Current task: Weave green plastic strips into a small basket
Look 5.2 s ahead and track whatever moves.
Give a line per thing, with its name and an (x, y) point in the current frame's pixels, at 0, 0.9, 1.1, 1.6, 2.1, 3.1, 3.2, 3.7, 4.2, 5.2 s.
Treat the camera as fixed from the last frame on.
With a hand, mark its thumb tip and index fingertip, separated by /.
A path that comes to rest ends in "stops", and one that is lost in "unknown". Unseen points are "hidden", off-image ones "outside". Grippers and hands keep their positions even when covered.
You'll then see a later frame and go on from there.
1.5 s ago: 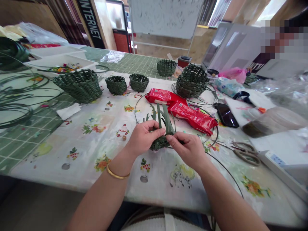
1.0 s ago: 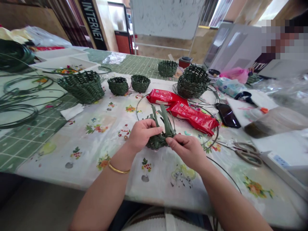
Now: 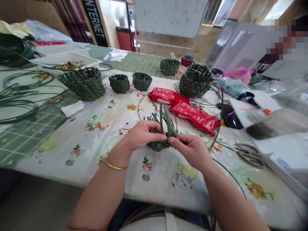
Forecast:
partly woven green basket with loose strips: (160, 139) (163, 141) (163, 140) (163, 140) (162, 139) (162, 137) (162, 138) (159, 140) (160, 140) (164, 144)
left hand: (168, 138)/(164, 136) (169, 139)/(164, 138) (167, 133)/(164, 137) (170, 133)/(164, 134) (167, 131)/(161, 131) (166, 134)/(160, 131) (166, 135)/(160, 132) (166, 136)/(160, 133) (168, 137)/(162, 133) (169, 143)/(165, 139)
right hand: (169, 139)/(179, 150) (179, 140)/(181, 143) (178, 139)/(182, 146) (177, 137)/(183, 146) (177, 136)/(189, 148) (177, 146)/(186, 159) (171, 147)/(180, 162) (172, 142)/(169, 140) (173, 142)/(174, 140) (177, 138)/(169, 141)

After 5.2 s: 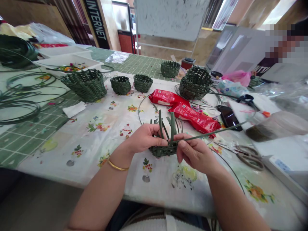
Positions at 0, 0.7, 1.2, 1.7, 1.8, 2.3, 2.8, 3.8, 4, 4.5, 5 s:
partly woven green basket with loose strips: (164, 145) (166, 147) (164, 144) (165, 145) (162, 145) (163, 143) (161, 143) (160, 119) (159, 121) (159, 125) (160, 128)
left hand: (169, 144)/(165, 140) (173, 144)/(167, 141) (170, 140)/(165, 136) (171, 142)/(165, 138) (170, 142)/(165, 138) (169, 132)/(164, 137) (168, 131)/(163, 136) (171, 134)/(166, 139) (169, 131)/(163, 137) (162, 122)/(156, 129) (165, 125)/(158, 132)
right hand: (178, 140)/(170, 143) (180, 133)/(179, 151) (179, 142)/(175, 133) (176, 144)/(178, 139) (174, 148)/(174, 140) (175, 144)/(173, 141) (173, 145)/(172, 141) (188, 118)/(195, 121) (191, 128)/(197, 134) (185, 145)/(186, 146) (177, 139)/(171, 139)

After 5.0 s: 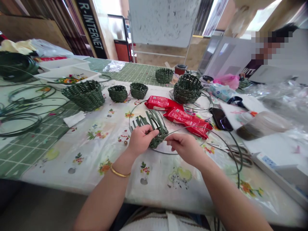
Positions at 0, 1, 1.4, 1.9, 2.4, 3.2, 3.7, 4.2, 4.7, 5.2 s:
partly woven green basket with loose strips: (154, 133) (150, 137) (151, 139) (153, 139) (152, 137) (155, 138) stops
left hand: (158, 130)/(153, 137) (154, 129)/(148, 135) (158, 139)/(154, 135) (159, 141)/(156, 136) (160, 142)/(157, 139) (161, 142)/(158, 140) (160, 138)/(156, 137) (159, 133)/(154, 136) (160, 145)/(157, 141) (160, 146)/(158, 143)
right hand: (170, 142)/(165, 143) (161, 139)/(167, 141) (163, 139)/(161, 136) (165, 135)/(161, 136) (157, 121)/(158, 122) (180, 129)/(187, 135) (163, 141)/(171, 145) (163, 141)/(169, 145) (172, 139)/(172, 140) (159, 113)/(158, 118)

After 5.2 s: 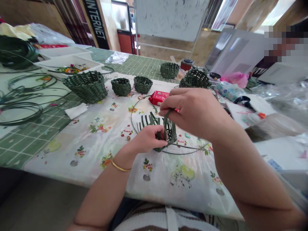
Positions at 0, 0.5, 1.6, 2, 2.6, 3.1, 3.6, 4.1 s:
partly woven green basket with loose strips: (161, 136) (157, 130) (159, 132) (158, 132) (159, 133) (159, 134) (156, 136) (159, 141)
left hand: (166, 143)/(164, 141) (160, 134)/(161, 130) (164, 140)/(165, 138) (163, 139)/(165, 138) (162, 140)/(165, 139) (165, 139)/(165, 140) (159, 124)/(157, 132) (162, 124)/(161, 119)

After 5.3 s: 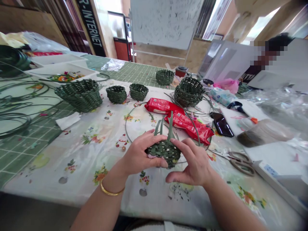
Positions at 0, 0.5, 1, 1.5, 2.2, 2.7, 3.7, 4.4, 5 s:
partly woven green basket with loose strips: (163, 151) (168, 149) (169, 150) (165, 153) (161, 154) (163, 153) (164, 153) (160, 142) (160, 134)
left hand: (170, 166)/(169, 139) (175, 162)/(168, 138) (174, 157)/(165, 141) (156, 152)/(159, 145) (148, 147)/(152, 144) (169, 154)/(159, 147) (166, 159)/(157, 152) (162, 146)/(161, 146) (164, 146)/(161, 145)
right hand: (168, 179)/(173, 140) (168, 166)/(175, 140) (168, 167)/(174, 143) (165, 169)/(172, 149) (161, 169)/(169, 154) (161, 169)/(168, 152) (158, 169)/(165, 154) (162, 156)/(166, 147) (173, 147)/(174, 148)

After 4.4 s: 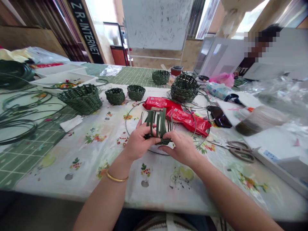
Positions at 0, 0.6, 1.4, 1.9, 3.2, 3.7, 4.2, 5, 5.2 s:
partly woven green basket with loose strips: (157, 133) (157, 127) (162, 132) (166, 144) (159, 134) (158, 135) (156, 141) (157, 132) (157, 129)
left hand: (159, 138)/(158, 137) (161, 137)/(158, 137) (163, 145)/(161, 147) (165, 153)/(160, 151) (161, 139)/(158, 140) (161, 135)/(156, 134) (159, 132)/(155, 135) (160, 143)/(159, 146) (161, 142)/(159, 145)
right hand: (160, 147)/(163, 138) (170, 138)/(171, 139) (178, 138)/(175, 138) (185, 143)/(188, 148) (179, 127)/(180, 144) (170, 138)/(170, 129) (167, 144)/(162, 136) (179, 141)/(183, 143) (183, 135)/(185, 136)

